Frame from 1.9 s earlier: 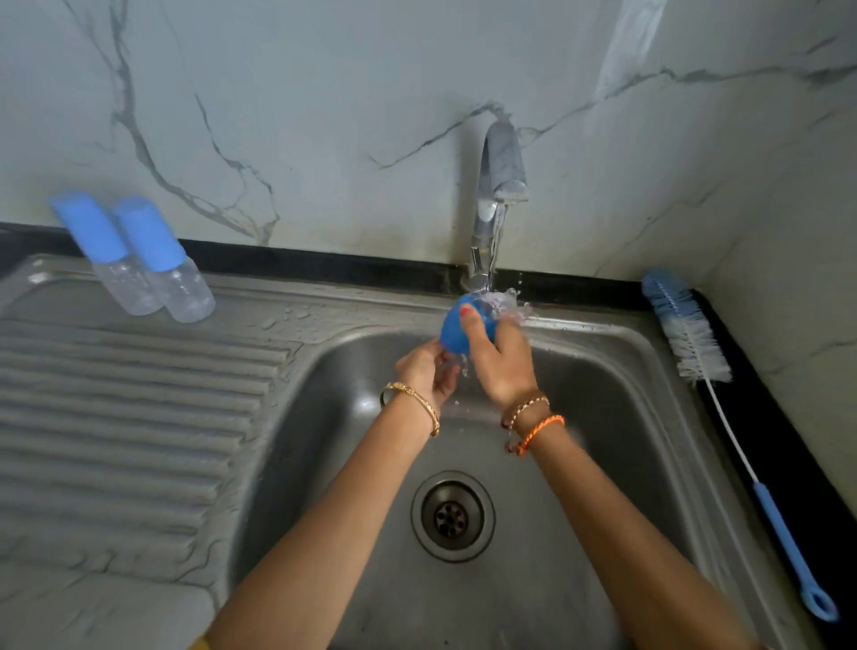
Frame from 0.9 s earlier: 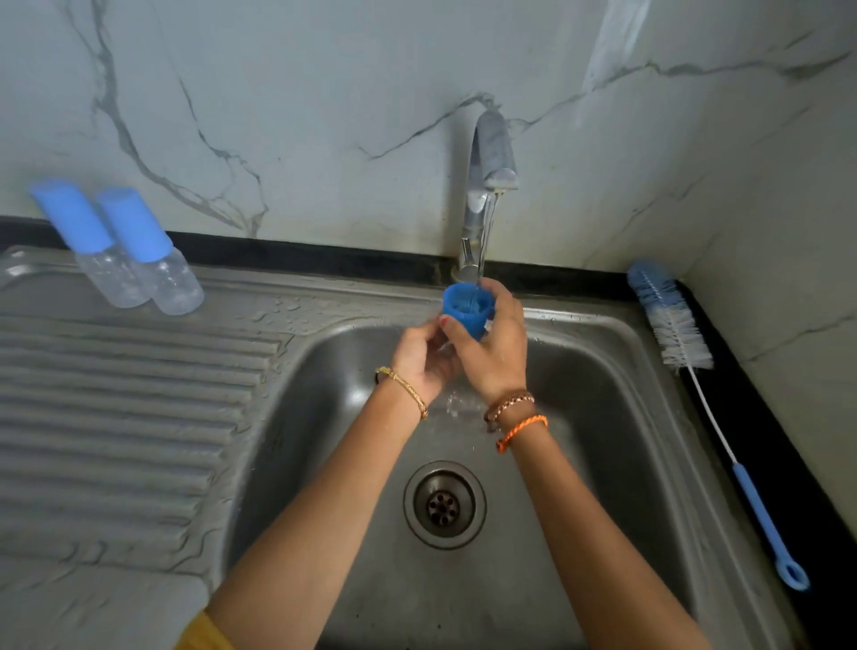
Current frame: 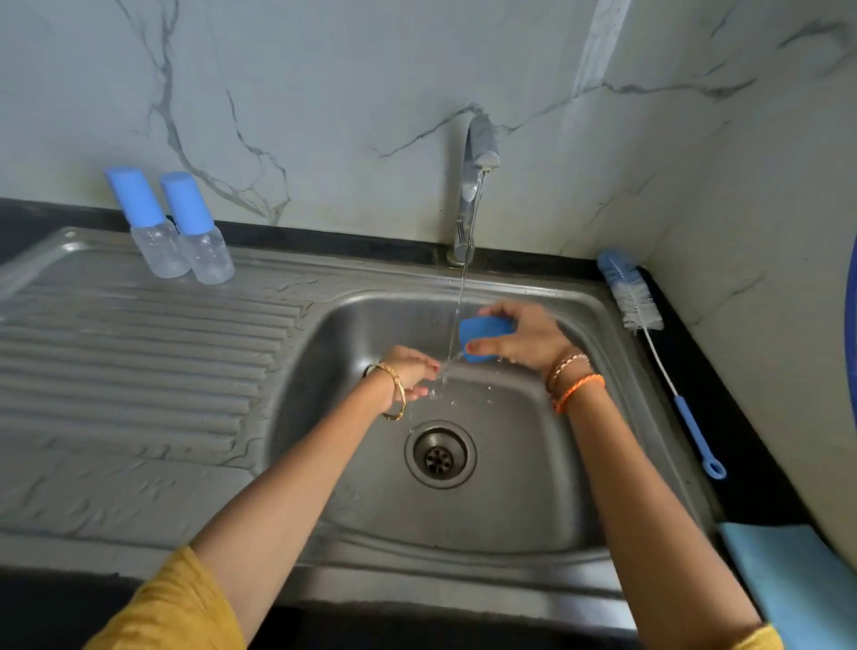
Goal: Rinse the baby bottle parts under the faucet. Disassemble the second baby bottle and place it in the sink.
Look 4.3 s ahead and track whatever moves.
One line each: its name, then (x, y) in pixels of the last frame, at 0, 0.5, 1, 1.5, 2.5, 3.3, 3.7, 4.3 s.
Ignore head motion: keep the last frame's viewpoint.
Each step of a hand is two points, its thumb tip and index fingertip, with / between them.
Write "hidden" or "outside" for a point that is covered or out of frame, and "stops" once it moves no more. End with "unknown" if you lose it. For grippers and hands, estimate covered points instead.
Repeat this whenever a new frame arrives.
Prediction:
blue dome-shaped bottle cap: (485, 338) (495, 427) (383, 420) (44, 466) (8, 488) stops
left hand: (436, 370)/(444, 364) (409, 423)/(416, 415) (286, 426)/(301, 404) outside outside (413, 348)/(414, 340) (437, 325)/(436, 322) (450, 320)/(452, 321)
right hand: (466, 345)/(475, 315) (485, 435)/(489, 404) (364, 446)/(380, 390) (16, 505)/(56, 427) (40, 480)/(61, 420) (482, 297)/(487, 304) (451, 237)/(482, 265) (458, 235)/(466, 269)

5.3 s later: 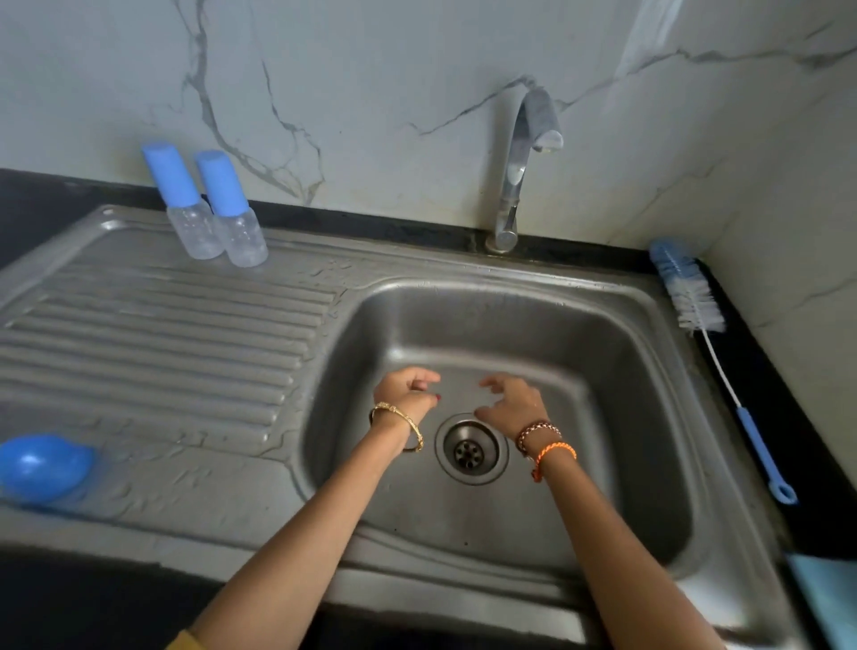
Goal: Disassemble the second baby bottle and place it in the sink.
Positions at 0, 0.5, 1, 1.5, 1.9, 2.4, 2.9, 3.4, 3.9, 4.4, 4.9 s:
clear baby bottle body: (242, 239) (242, 239) (239, 239) (291, 218) (436, 322) (452, 397) (444, 409) (438, 405) (462, 417) (457, 409) (432, 408)
tall light blue bottle cap: (220, 180) (220, 180) (221, 179) (333, 177) (492, 334) (495, 407) (522, 378) (502, 477) (510, 497) stops
light blue screw ring: (230, 208) (230, 208) (229, 206) (310, 200) (463, 327) (475, 403) (480, 378) (467, 403) (496, 433) (491, 420) (470, 406)
clear bottle nipple: hidden hidden hidden hidden hidden hidden (500, 369) (489, 403) hidden hidden hidden
left hand: (437, 400)/(436, 377) (290, 252)/(248, 220) (263, 253)/(219, 229) (304, 252)/(277, 191) (407, 308)/(445, 285) (433, 408)/(452, 373) (454, 437)/(456, 416) (425, 419)/(435, 376) (448, 444)/(470, 388) (457, 369)/(451, 386) (427, 380)/(431, 409)
right hand: (474, 410)/(478, 384) (332, 283)/(364, 244) (203, 205)/(244, 170) (304, 184)/(337, 175) (472, 353)/(476, 350) (494, 417)/(491, 390) (519, 385)/(522, 357) (491, 490)/(511, 472) (475, 468)/(480, 424) (471, 446)/(475, 430) (488, 426)/(482, 395)

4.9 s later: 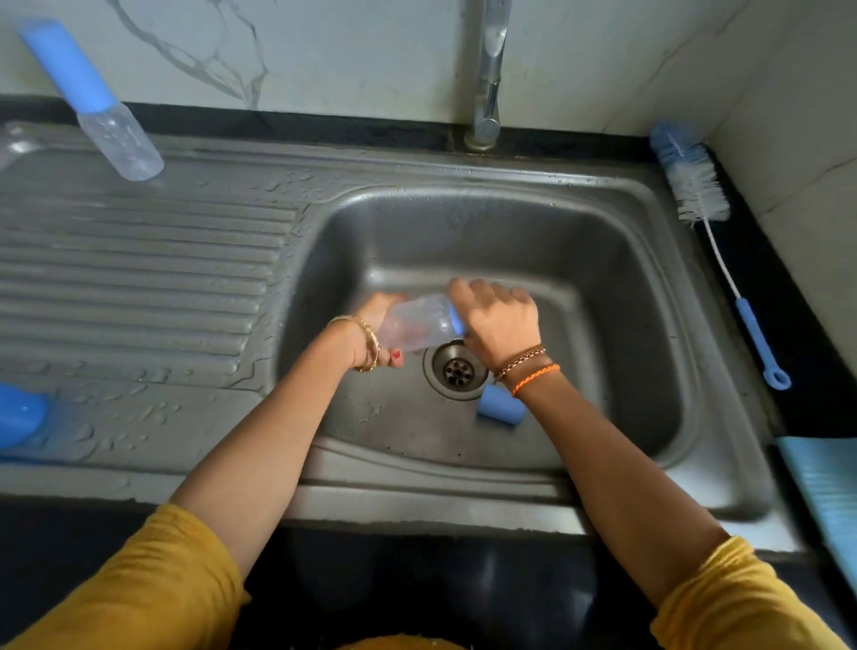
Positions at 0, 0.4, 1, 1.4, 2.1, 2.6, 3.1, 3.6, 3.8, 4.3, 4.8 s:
clear baby bottle body: (416, 323) (426, 308) (405, 325) (399, 332) (402, 359) (399, 418) (428, 410) (456, 402) stops
light blue screw ring: (457, 318) (474, 311) (453, 310) (446, 319) (471, 313) (478, 328) (479, 276) (480, 272) (483, 269) (477, 265) (481, 273)
clear bottle nipple: hidden (497, 315) (476, 313) (467, 316) (493, 310) (496, 329) (486, 299) (477, 292) (480, 290) (484, 277) (478, 277)
left hand: (409, 295)/(415, 324) (423, 264)/(419, 281) (398, 308)/(410, 338) (385, 320)/(399, 348) (379, 326)/(383, 343) (425, 373)/(399, 375) (473, 260)/(473, 252) (465, 258)/(469, 255) (475, 257)/(478, 248) (479, 266)/(474, 252) (477, 271)/(479, 262)
right hand: (477, 337)/(469, 306) (450, 337)/(473, 308) (468, 327)/(445, 282) (466, 315)/(435, 284) (480, 336)/(459, 304) (468, 345)/(463, 309) (491, 258)/(478, 271) (473, 287)/(474, 272) (479, 283)/(479, 266) (485, 267)/(471, 253) (486, 271)/(481, 258)

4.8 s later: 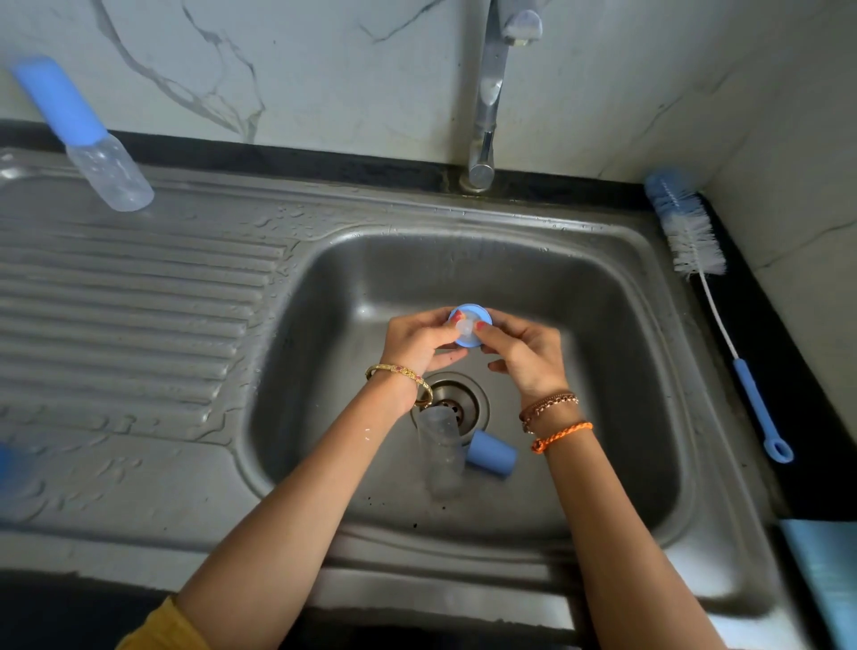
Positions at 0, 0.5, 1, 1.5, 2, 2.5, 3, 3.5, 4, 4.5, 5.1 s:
light blue screw ring: (470, 323) (474, 324) (468, 320) (460, 328) (477, 319) (475, 325) (469, 323) (473, 319) (484, 329) (478, 349) (495, 347)
clear bottle nipple: (466, 327) (471, 326) (468, 320) (466, 327) (478, 323) (476, 328) (468, 326) hidden hidden hidden (461, 348)
left hand: (466, 321)/(468, 311) (460, 311)/(469, 310) (457, 319)/(460, 310) (470, 325)/(465, 316) (468, 330)/(488, 301) (470, 339)/(482, 309) (463, 326)/(478, 307) (470, 324)/(478, 302) (461, 315)/(471, 313) (464, 326)/(467, 334) (455, 335)/(457, 335)
right hand: (475, 321)/(471, 307) (462, 320)/(470, 305) (475, 314)/(470, 298) (468, 316)/(459, 317) (473, 320)/(466, 304) (469, 325)/(464, 307) (464, 325)/(458, 307) (467, 328)/(461, 306) (486, 334)/(479, 313) (488, 346)/(485, 339) (475, 347)/(483, 338)

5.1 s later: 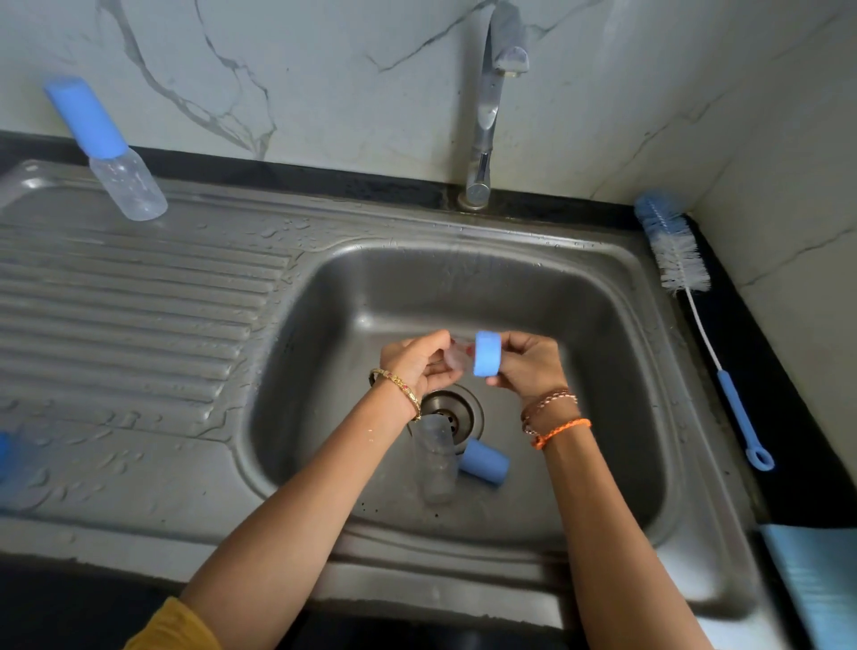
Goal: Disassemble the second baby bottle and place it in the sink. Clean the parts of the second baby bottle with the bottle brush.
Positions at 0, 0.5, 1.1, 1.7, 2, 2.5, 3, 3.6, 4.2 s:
light blue screw ring: (487, 354) (511, 373) (505, 414) stops
clear bottle nipple: (455, 355) (412, 335) (418, 351) (406, 346) (426, 351) (431, 363) (425, 404) hidden hidden
left hand: (449, 343)/(451, 342) (413, 324)/(416, 325) (418, 345)/(416, 337) (402, 337)/(397, 329) (427, 342)/(417, 327) (419, 363)/(417, 348) (374, 409)/(381, 400) (426, 402)/(435, 371) (397, 470)/(461, 426)
right hand: (469, 354)/(476, 346) (522, 377)/(512, 366) (520, 400)/(520, 397) (457, 348)/(458, 342) (425, 356)/(431, 351) (445, 378)/(440, 370) (428, 409)/(412, 398) (515, 342)/(514, 328) (676, 389)/(723, 361)

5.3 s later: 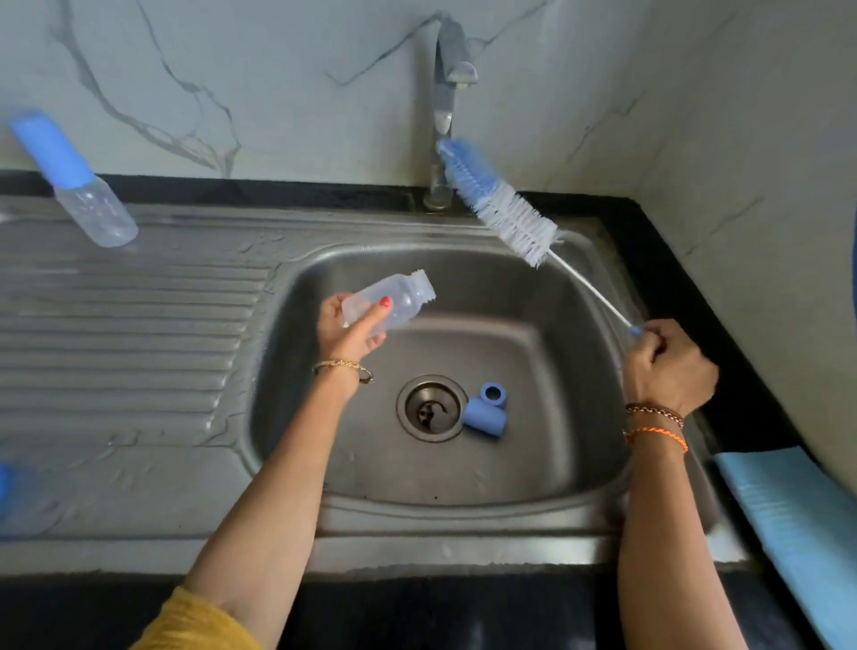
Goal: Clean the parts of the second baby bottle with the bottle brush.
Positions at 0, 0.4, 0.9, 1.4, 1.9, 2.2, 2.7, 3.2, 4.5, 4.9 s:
clear baby bottle body: (387, 302) (302, 239) (302, 241) (329, 269) (288, 279) (262, 273) (292, 279) (259, 277) (251, 284) (263, 280)
blue and white bottle brush: (587, 287) (544, 307) (518, 312) (491, 323) (465, 305) (430, 360) (466, 314) (441, 334) (437, 342) (439, 355)
left hand: (385, 299)/(358, 298) (278, 225)/(274, 243) (290, 224)/(269, 233) (326, 253)/(302, 244) (277, 250)/(267, 267) (257, 249)/(252, 254) (291, 262)/(274, 274) (243, 264)/(247, 265) (239, 271)/(245, 269) (258, 271)/(259, 266)
right hand: (657, 330)/(649, 328) (603, 305)/(613, 330) (570, 305)/(581, 340) (527, 310)/(549, 350) (521, 313)/(520, 322) (476, 366)/(480, 391) (516, 318)/(514, 326) (469, 351)/(478, 353) (477, 345)/(484, 381) (482, 354)/(484, 389)

